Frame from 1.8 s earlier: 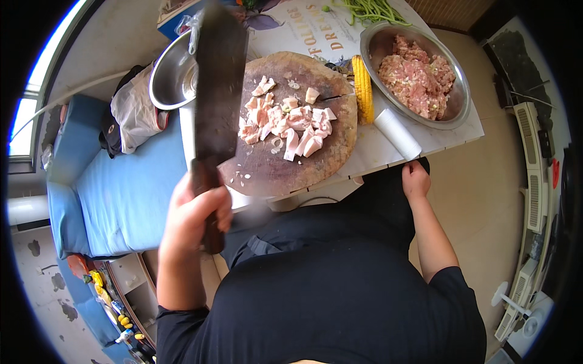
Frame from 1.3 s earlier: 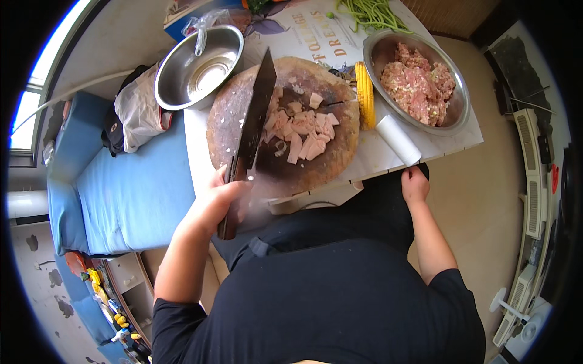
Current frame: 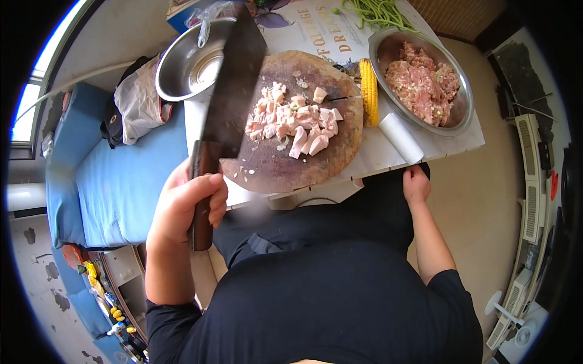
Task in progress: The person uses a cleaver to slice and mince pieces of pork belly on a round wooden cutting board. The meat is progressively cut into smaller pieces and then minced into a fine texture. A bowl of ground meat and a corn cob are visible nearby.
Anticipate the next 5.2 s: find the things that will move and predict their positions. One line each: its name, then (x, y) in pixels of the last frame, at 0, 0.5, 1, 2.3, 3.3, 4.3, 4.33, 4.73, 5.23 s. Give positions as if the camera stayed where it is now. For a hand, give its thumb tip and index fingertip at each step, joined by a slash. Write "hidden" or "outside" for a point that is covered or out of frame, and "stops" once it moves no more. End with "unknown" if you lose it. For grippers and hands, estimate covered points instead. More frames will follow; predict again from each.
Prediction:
cleaver with wooden handle: (231, 105) (227, 116) (238, 132) (252, 125) (354, 104) (285, 86) (280, 78) (272, 81) (267, 83)
left hand: (217, 171)/(220, 173) (225, 181)/(223, 187) (231, 190)/(227, 192) (259, 182)/(255, 173) (189, 168)/(183, 164) (207, 157)/(191, 159) (207, 157)/(191, 159) unknown
right hand: (409, 169)/(410, 167) (407, 168)/(408, 167) (408, 168)/(409, 167) (411, 172)/(410, 174) (374, 135)/(377, 133) (320, 100)/(338, 100) (316, 97)/(334, 97) (312, 102)/(331, 103) (301, 109)/(318, 112)

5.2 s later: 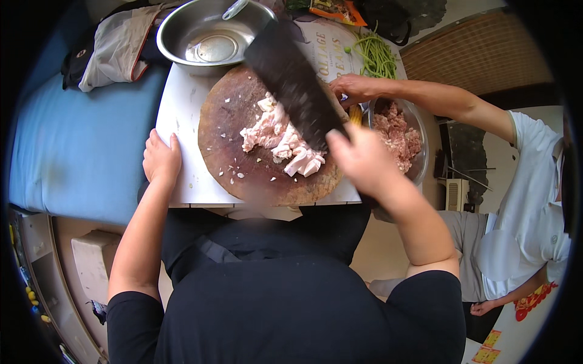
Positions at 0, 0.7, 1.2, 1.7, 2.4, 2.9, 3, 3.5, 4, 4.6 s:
cleaver with wooden handle: (302, 96) (335, 76) (307, 109) (316, 104) (306, 111) (316, 91) (304, 101) (299, 116) (308, 102) (300, 120)
right hand: (330, 135)/(332, 141) (345, 124)/(348, 132) (334, 133)/(341, 138) (342, 127)/(348, 136) (334, 136)/(341, 142) (342, 125)/(346, 136) (334, 132)/(338, 140) (326, 145)/(332, 149) (339, 132)/(343, 142) (329, 149)/(336, 153)

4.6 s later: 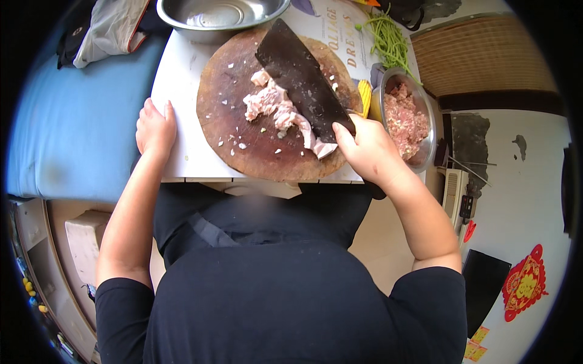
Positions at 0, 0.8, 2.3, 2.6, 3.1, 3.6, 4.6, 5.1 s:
cleaver with wooden handle: (310, 89) (309, 86) (315, 90) (325, 85) (329, 85) (356, 64) (322, 75) (337, 67)
right hand: (341, 121)/(347, 127) (339, 120)/(347, 126) (343, 122)/(350, 127) (359, 119)/(361, 131) (356, 118)/(359, 122) (373, 103)/(372, 120) (351, 102)/(355, 111) (366, 94)/(367, 106)

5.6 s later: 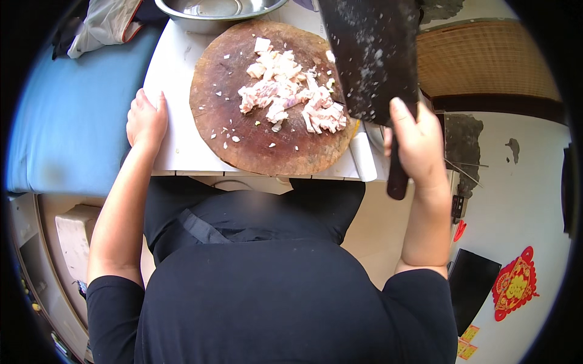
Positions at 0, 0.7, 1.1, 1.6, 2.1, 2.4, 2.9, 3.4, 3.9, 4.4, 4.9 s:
cleaver with wooden handle: (375, 62) (365, 65) (354, 94) (356, 137) (373, 60) (306, 71) (316, 56) (346, 41) (297, 70) (301, 64) (355, 104)
right hand: (376, 106)/(374, 120) (383, 106)/(378, 119) (375, 124)/(367, 137) (369, 160)/(357, 168) (386, 103)/(378, 117) (329, 98)/(333, 105) (343, 79)/(349, 89) (361, 76)/(355, 86) (323, 97)/(328, 104) (323, 94)/(329, 105) (372, 126)/(365, 132)

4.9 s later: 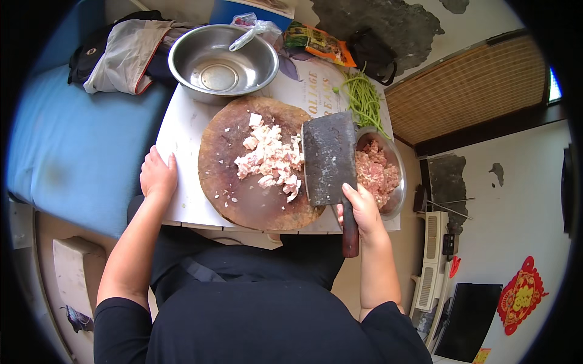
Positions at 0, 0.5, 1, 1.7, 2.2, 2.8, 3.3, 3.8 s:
cleaver with wooden handle: (331, 167) (305, 156) (281, 130) (306, 164) (287, 148) (297, 153) (292, 146) (285, 139)
right hand: (345, 183)/(341, 189) (323, 191)/(321, 194) (315, 147)/(315, 140) (330, 207)/(331, 205) (320, 167)/(324, 170) (317, 195)/(316, 183) (322, 174)/(327, 176) (315, 164)/(318, 164)

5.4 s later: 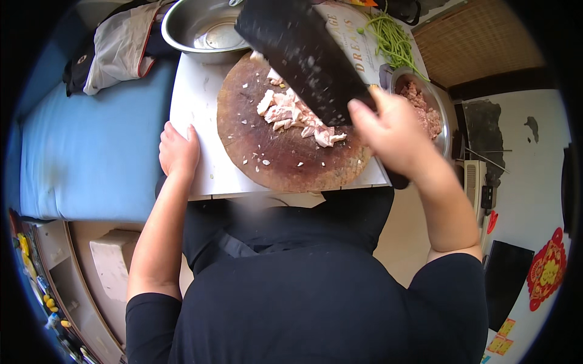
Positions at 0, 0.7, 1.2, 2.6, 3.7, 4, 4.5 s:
cleaver with wooden handle: (312, 66) (321, 80) (323, 91) (359, 68) (314, 92) (391, 117) (353, 127)
pile of chopped pork belly: (291, 109) (291, 109) (291, 109) (291, 109) (291, 109) (291, 109) (307, 104)
right hand: (349, 108)/(352, 113) (362, 115)/(364, 121) (357, 113)/(365, 120) (385, 93)/(384, 108) (346, 121)/(352, 122) (406, 148)/(396, 150) (364, 150)/(356, 155)

